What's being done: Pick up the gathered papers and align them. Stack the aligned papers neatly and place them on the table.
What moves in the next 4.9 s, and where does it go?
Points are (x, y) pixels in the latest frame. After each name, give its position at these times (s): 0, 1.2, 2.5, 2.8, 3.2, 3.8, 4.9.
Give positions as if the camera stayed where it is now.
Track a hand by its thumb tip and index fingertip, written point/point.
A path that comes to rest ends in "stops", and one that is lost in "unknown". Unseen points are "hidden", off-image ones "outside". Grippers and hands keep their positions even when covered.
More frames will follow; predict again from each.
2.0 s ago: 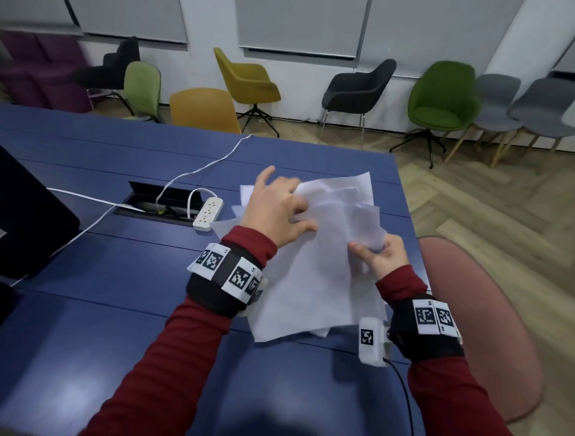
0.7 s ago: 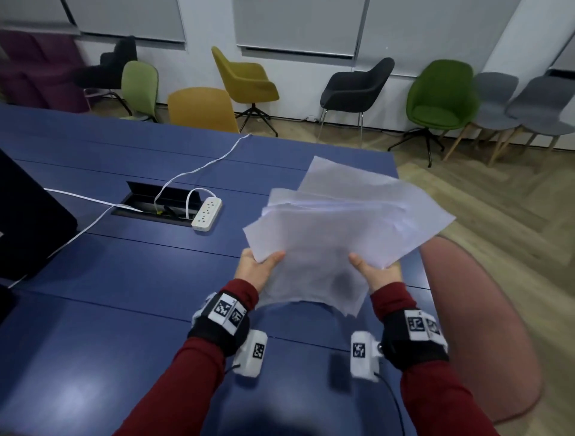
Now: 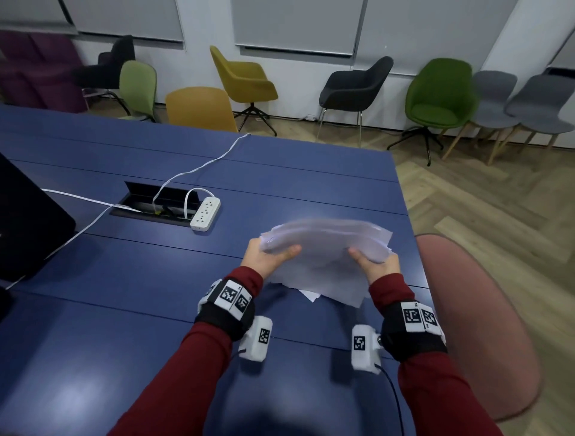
stack of white papers: (325, 257) (321, 273) (310, 237) (317, 230) (319, 276) (318, 271) (310, 274)
left hand: (299, 246)/(295, 239) (291, 265)/(281, 265) (252, 251)/(249, 246) (262, 248)/(263, 246) (268, 274)/(267, 272) (269, 241)/(262, 255) (250, 283)/(251, 265)
right hand: (349, 250)/(356, 246) (349, 257)/(355, 244) (372, 251)/(371, 248) (367, 249)/(370, 245) (365, 284)/(372, 283) (377, 256)/(380, 276) (364, 306)/(366, 275)

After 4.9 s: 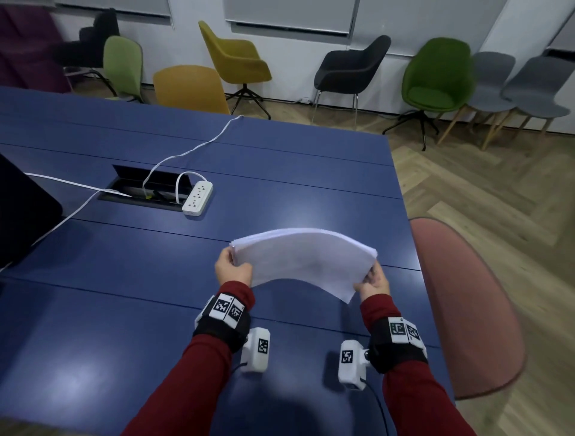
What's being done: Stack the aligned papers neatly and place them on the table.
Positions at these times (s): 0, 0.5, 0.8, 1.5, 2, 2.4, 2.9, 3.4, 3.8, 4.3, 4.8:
stack of white papers: (304, 258) (302, 265) (301, 269) (314, 230) (295, 259) (299, 254) (305, 255) (304, 252) (298, 262) (295, 258) (315, 224)
left hand: (244, 267)/(244, 249) (240, 257)/(250, 247) (257, 260)/(258, 256) (256, 198)/(243, 163) (253, 218)/(257, 219) (263, 207)/(259, 197) (264, 233)/(268, 211) (259, 240)/(259, 235) (255, 250)/(257, 247) (262, 265)/(260, 260) (261, 252)/(266, 251)
right hand: (357, 289)/(360, 258) (346, 277)/(355, 259) (347, 271)/(346, 265) (356, 234)/(352, 231) (332, 225)/(323, 229) (337, 218)/(326, 218) (338, 222)/(335, 217) (336, 228)/(330, 221) (325, 246)/(319, 237) (325, 254)/(326, 245) (341, 231)/(343, 223)

